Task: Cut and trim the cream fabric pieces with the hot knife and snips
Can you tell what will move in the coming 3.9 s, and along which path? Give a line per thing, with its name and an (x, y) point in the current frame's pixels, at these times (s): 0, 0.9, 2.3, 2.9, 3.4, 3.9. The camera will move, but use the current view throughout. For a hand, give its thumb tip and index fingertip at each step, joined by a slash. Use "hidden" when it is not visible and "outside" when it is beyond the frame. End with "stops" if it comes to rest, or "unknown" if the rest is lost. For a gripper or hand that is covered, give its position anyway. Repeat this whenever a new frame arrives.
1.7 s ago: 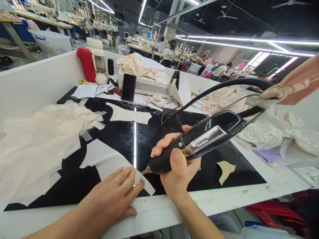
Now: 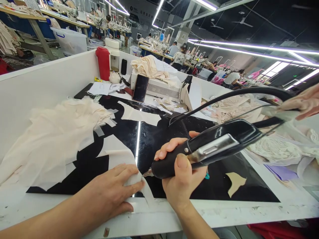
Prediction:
black electric hot knife: (204, 149) (194, 140) (195, 140) (186, 143) (195, 143) (214, 145)
left hand: (127, 205)/(145, 186) (127, 206)/(145, 186) (130, 203)/(142, 185) (130, 198)/(142, 183) (114, 162)/(129, 169) (131, 159)/(135, 155)
right hand: (178, 150)/(192, 135) (172, 140)/(184, 128) (172, 142)/(184, 129) (166, 142)/(177, 134) (178, 140)/(185, 133) (193, 143)/(203, 133)

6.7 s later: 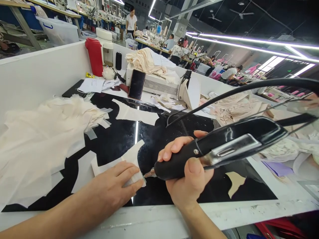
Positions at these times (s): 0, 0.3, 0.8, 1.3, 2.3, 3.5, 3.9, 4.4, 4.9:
black electric hot knife: (217, 149) (215, 148) (207, 143) (204, 143) (230, 166) (216, 152) (219, 153) (220, 155) (215, 149)
cream fabric piece: (116, 167) (115, 167) (115, 166) (114, 168) (130, 185) (132, 192) (122, 207) (123, 208) (124, 210)
left hand: (132, 186)/(143, 181) (134, 186)/(144, 181) (136, 186)/(143, 181) (137, 194)/(144, 183) (130, 197)/(142, 190) (138, 208)/(143, 185) (125, 176)/(133, 177) (128, 193)/(137, 181) (130, 202)/(138, 183)
right hand: (188, 154)/(197, 136) (183, 153)/(192, 136) (178, 147)/(189, 132) (175, 146)/(187, 133) (195, 178)/(201, 149) (179, 162)/(191, 141) (179, 164)/(192, 142) (182, 165)/(193, 142) (178, 158)/(190, 138)

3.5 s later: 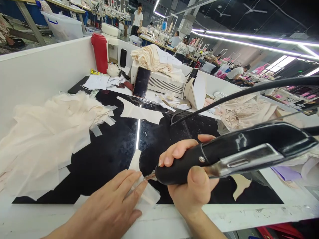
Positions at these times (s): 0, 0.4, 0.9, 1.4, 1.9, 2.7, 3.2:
black electric hot knife: (232, 154) (235, 155) (236, 158) (230, 150) (216, 145) (203, 137) (221, 138)
cream fabric piece: (137, 189) (126, 204) (127, 205) (128, 207) (128, 206) (131, 201) (121, 202)
left hand: (143, 206)/(147, 183) (129, 173)/(137, 175) (132, 190)/(141, 179) (133, 199)/(142, 181) (134, 198)/(142, 181) (135, 200)/(141, 181) (125, 179)/(132, 173)
right hand: (191, 162)/(202, 141) (191, 164)/(204, 142) (194, 166)/(204, 142) (189, 158)/(200, 138) (180, 149)/(192, 132) (173, 138)/(185, 126) (191, 140)/(206, 126)

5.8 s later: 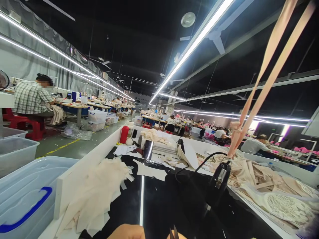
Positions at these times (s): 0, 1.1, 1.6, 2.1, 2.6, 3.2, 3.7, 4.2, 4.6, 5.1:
cream fabric piece: hidden hidden (136, 236) (140, 208) (140, 204) (140, 205) (141, 205) (140, 207) stops
teal thread snips: hidden hidden (160, 222) (159, 198) (153, 206) (150, 208) stops

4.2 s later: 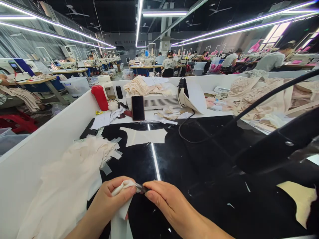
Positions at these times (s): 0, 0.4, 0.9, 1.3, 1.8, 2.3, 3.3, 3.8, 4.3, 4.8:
left hand: (142, 184)/(137, 192) (142, 184)/(135, 195) (141, 185)/(136, 193) (141, 186)/(135, 193) (140, 185)/(136, 192) (142, 189)/(138, 195) (141, 189)/(139, 196) (140, 188)/(138, 196) (139, 190)/(139, 198) (138, 191)/(140, 198)
right hand: (145, 188)/(151, 206) (145, 189)/(152, 206) (145, 191)/(151, 206) (145, 190)/(151, 206) (145, 189)/(150, 205) (145, 192)/(150, 206) (145, 192)/(146, 206) (145, 192)/(148, 207) (145, 194)/(143, 205) (145, 194)/(142, 205)

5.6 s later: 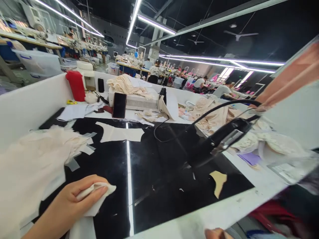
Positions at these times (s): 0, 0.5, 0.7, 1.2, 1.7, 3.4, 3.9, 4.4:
cream fabric piece: (92, 206) (93, 205) (93, 205) (94, 206) (96, 202) hidden hidden (114, 185)
teal thread snips: (156, 208) (190, 227) (142, 179) (142, 186) (176, 197) hidden (205, 161) (205, 161)
left hand: (109, 186)/(105, 190) (110, 184)/(109, 189) (111, 184)/(110, 195) (110, 184)/(109, 198) (110, 183)/(112, 193) unknown

